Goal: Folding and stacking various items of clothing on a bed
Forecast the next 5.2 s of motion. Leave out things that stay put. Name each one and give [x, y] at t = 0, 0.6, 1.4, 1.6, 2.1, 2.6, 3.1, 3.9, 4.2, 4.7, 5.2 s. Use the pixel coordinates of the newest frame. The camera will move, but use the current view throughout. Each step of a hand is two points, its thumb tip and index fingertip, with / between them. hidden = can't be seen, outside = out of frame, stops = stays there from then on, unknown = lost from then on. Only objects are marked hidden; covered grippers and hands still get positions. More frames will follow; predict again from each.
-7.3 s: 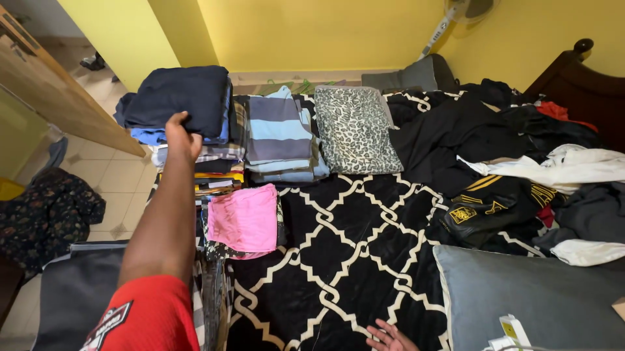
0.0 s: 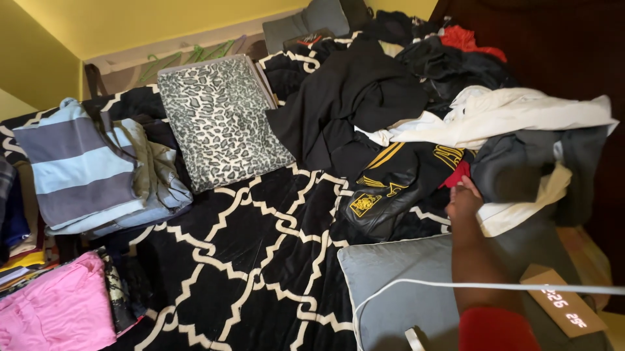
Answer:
red polo shirt: [456, 176] [472, 184] outside outside outside outside outside outside outside outside outside
right hand: [460, 184]/[464, 175] [519, 156]/[536, 155] outside outside outside outside outside outside outside outside outside

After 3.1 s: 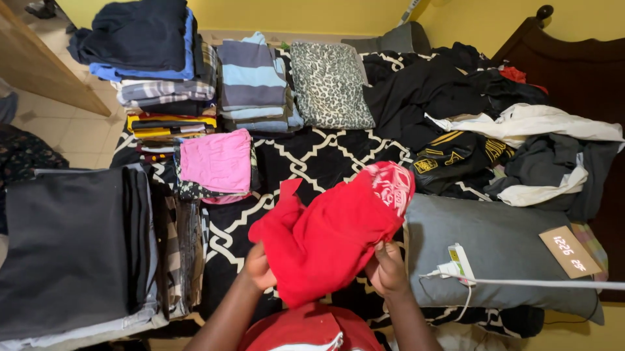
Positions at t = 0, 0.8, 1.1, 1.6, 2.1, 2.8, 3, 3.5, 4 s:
red polo shirt: [327, 234] [312, 227] [297, 228] [282, 238] [278, 234] [339, 246] [350, 241] [321, 244] [277, 195]
left hand: [260, 230]/[290, 223] [287, 211]/[290, 192] [300, 211]/[274, 178] [322, 248]/[316, 241] [337, 257]/[348, 259] [308, 263]/[321, 266] [282, 235]/[278, 226] [273, 196]/[282, 191] [223, 173]/[234, 176]
right hand: [377, 242]/[366, 226] [361, 250]/[347, 241] [339, 254]/[338, 238] [338, 246]/[345, 242] [321, 252]/[313, 249] [311, 265]/[305, 258] [323, 277]/[316, 269] [329, 300]/[319, 284] [354, 275]/[340, 271]

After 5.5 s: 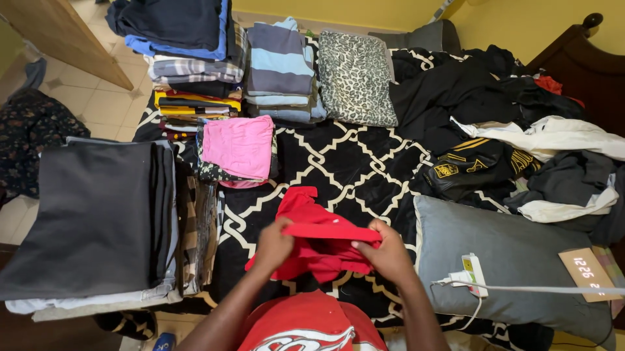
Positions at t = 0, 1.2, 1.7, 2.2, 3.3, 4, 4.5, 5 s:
red polo shirt: [317, 239] [287, 212] [344, 213] [373, 220] [376, 173] [394, 114] [354, 185] [342, 210]
left hand: [288, 237]/[293, 227] [253, 175]/[277, 171] [288, 190]/[274, 190] [308, 218]/[307, 210] [240, 124]/[259, 120] [282, 12]/[288, 18] [267, 239]/[275, 233] [275, 279]/[281, 274]
right hand: [360, 248]/[366, 244] [317, 243]/[315, 239] [405, 202]/[414, 202] [430, 188]/[442, 208] [538, 158]/[554, 178] [577, 75]/[586, 98] [426, 233]/[429, 240] [393, 284]/[394, 280]

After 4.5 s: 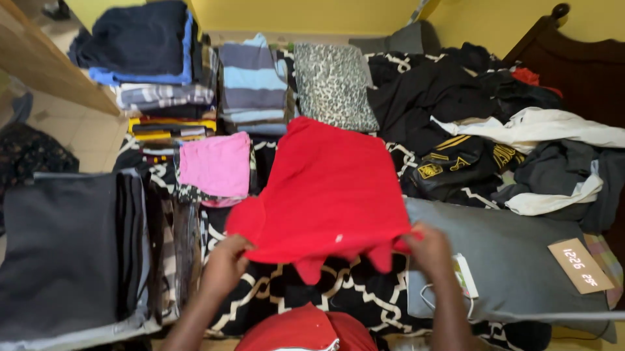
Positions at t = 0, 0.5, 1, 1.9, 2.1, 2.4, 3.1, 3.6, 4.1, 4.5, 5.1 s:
red polo shirt: [327, 195] [325, 219] [327, 201] [317, 208] [320, 211] [327, 220] [337, 187] [314, 192] [314, 179] [297, 173] [304, 162]
left hand: [243, 256]/[250, 251] [260, 296]/[265, 290] [250, 229]/[257, 218] [329, 242]/[332, 215] [310, 246]/[324, 226] [301, 246]/[286, 187] [337, 128]/[328, 117] [320, 133]/[316, 121] [278, 120]/[279, 116] [242, 90]/[252, 107] [222, 78]/[240, 84]
right hand: [404, 237]/[407, 245] [382, 291]/[382, 287] [404, 232]/[397, 222] [327, 220]/[322, 210] [328, 242]/[322, 218] [347, 249]/[327, 232] [419, 183]/[436, 168] [350, 224]/[350, 201] [362, 195]/[365, 190] [351, 227]/[351, 223] [394, 192]/[394, 171]

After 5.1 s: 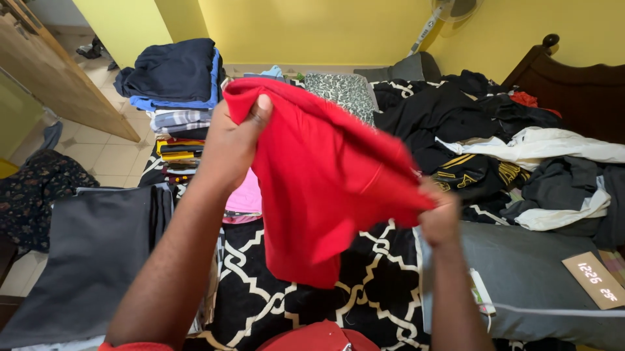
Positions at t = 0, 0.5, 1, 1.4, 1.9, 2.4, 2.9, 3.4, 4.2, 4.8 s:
red polo shirt: [322, 175] [351, 166] [376, 297] [329, 261] [361, 159] [350, 188] [337, 225] [338, 227] [339, 226] [334, 248]
left hand: [270, 96]/[280, 102] [277, 116]/[289, 113] outside [302, 194]/[309, 195] [365, 88]/[367, 94] [316, 248]/[319, 241] [287, 305]/[282, 308] [301, 286]/[296, 290] [310, 298]/[311, 289] [334, 269]/[340, 274]
right hand: [408, 201]/[407, 180] [479, 179]/[481, 156] [395, 230]/[383, 212] [342, 284]/[322, 262] [378, 137]/[379, 133] [364, 230]/[347, 227] [356, 297]/[345, 298] [345, 306]/[338, 303] [326, 302]/[319, 270] [325, 322]/[317, 317]

